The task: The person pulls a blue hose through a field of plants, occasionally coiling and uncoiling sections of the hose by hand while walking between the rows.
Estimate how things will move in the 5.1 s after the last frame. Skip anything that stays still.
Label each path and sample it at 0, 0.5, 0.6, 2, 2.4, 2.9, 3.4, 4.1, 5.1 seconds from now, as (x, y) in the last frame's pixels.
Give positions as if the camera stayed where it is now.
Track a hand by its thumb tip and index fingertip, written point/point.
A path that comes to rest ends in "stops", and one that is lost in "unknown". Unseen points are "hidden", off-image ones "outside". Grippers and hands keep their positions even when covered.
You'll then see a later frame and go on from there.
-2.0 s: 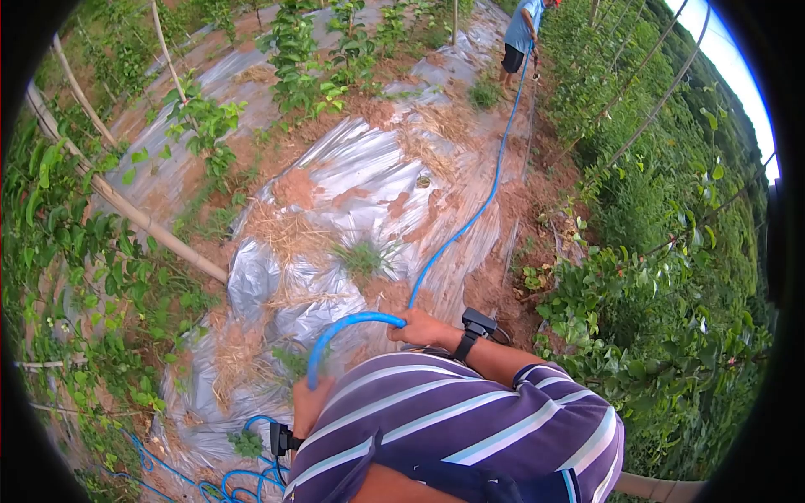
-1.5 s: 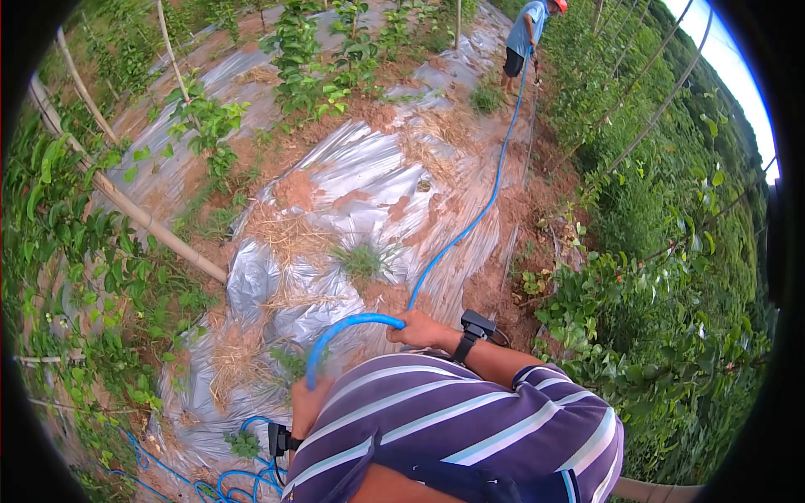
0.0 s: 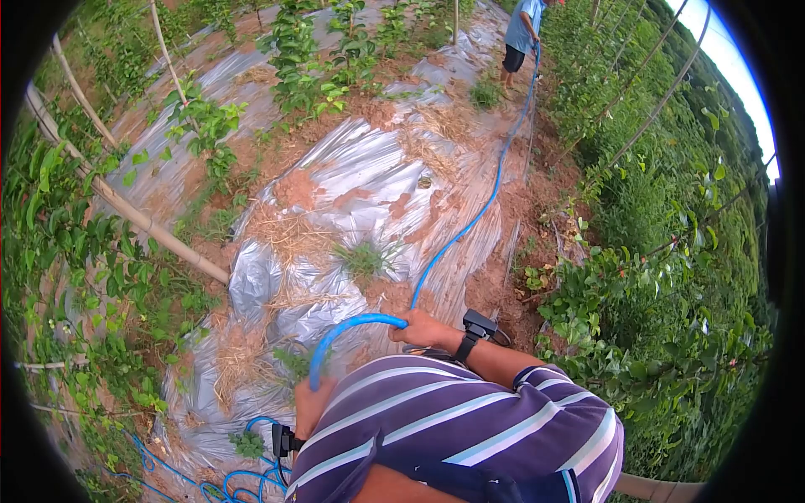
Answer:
blue hose: (358, 319) (358, 320) (359, 319) (357, 319) (356, 319) (358, 319) (358, 319) (350, 344) (370, 262)
left hand: (331, 380)/(329, 387) (331, 380)/(329, 385) (331, 380)/(330, 385) (330, 378)/(329, 386) (330, 378)/(329, 385) (331, 377)/(329, 383) (332, 378)/(330, 383) (335, 376)/(333, 377) (316, 368)/(311, 381)
right hand: (392, 336)/(395, 336) (391, 335)/(393, 335) (392, 335)/(393, 335) (392, 337)/(395, 336) (392, 336)/(395, 336) (392, 336)/(396, 337) (392, 337)/(395, 338) (378, 340)/(378, 333) (433, 248)/(434, 243)

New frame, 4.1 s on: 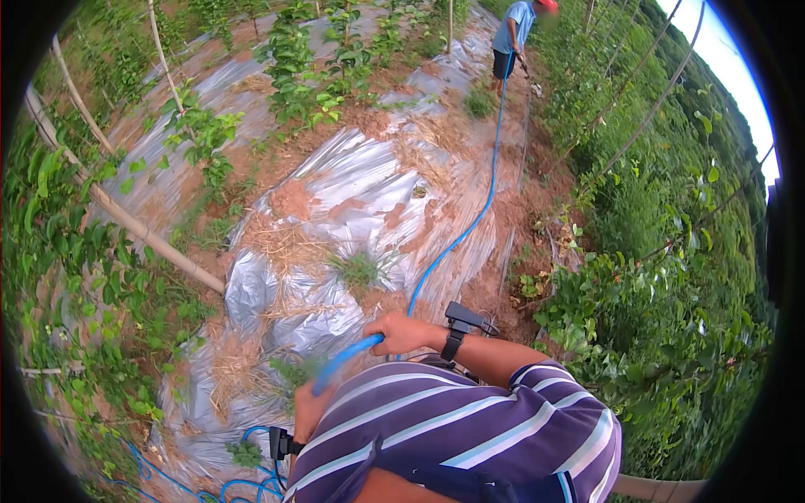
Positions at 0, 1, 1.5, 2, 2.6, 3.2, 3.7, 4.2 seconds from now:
blue hose: (347, 353) (366, 272) (439, 112) (391, 265) (291, 326) (347, 353) (367, 364) (353, 370)
left hand: (332, 385)/(330, 386) (313, 377)/(309, 390) (390, 176)/(377, 190) (333, 329)/(328, 338) (272, 387)/(269, 397) (319, 388)/(315, 390) (344, 393)/(334, 396) (331, 398)/(323, 402)
right hand: (374, 349)/(375, 342) (428, 257)/(429, 253) (496, 131)/(492, 136) (439, 266)/(441, 270) (324, 318)/(328, 314) (373, 357)/(377, 356) (394, 370)/(398, 370) (377, 376)/(380, 375)

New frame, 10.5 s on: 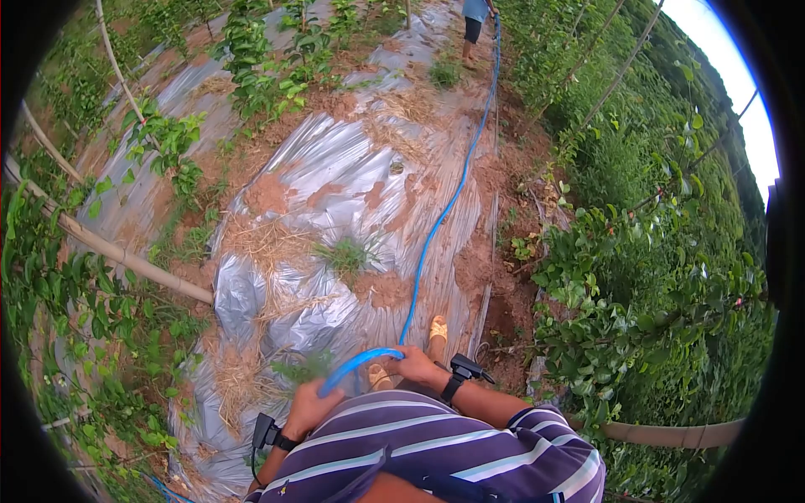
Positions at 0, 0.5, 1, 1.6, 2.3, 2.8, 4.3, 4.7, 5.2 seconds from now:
blue hose: (360, 358) (354, 377) (352, 342) (430, 146) (459, 102) (416, 134) stops
left hand: (340, 392)/(335, 393) (350, 393)/(334, 396) (343, 374)/(337, 375) (359, 184)/(352, 193) (420, 110)/(410, 115) (386, 165)/(379, 173) (389, 155)/(381, 165) (381, 153)/(373, 163) (386, 147)/(379, 156)
right hand: (386, 363)/(386, 361) (368, 373)/(368, 367) (363, 323)/(360, 317) (492, 144)/(493, 139) (509, 113)/(511, 112) (453, 131)/(454, 132) (447, 156)/(448, 160) stops

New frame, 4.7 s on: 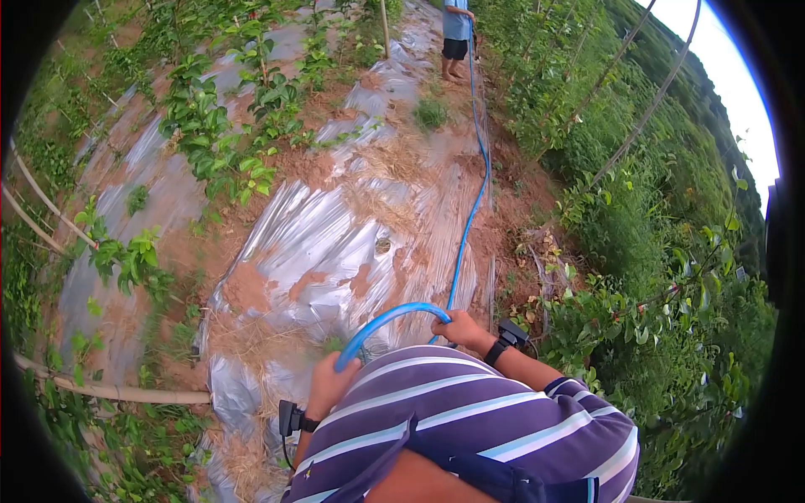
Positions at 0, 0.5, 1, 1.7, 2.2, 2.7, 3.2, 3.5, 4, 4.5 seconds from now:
blue hose: (390, 314) (395, 312) (402, 312) stops
left hand: (356, 361)/(349, 368) (362, 354)/(355, 363) (371, 356)/(363, 364) (375, 362)/(368, 369) stops

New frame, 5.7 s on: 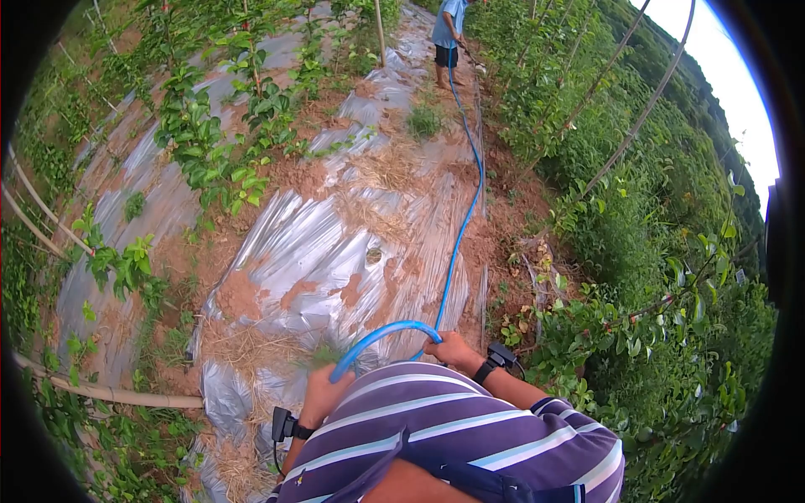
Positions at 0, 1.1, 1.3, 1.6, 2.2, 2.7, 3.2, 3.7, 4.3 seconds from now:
blue hose: (385, 329) (386, 318) (381, 315) (381, 324) (384, 323) (394, 317) stops
right hand: (427, 349)/(427, 349) (425, 324)/(430, 327) (418, 319)/(424, 321) (420, 333)/(424, 335) (423, 336)/(428, 341) (424, 333)/(427, 336) stops

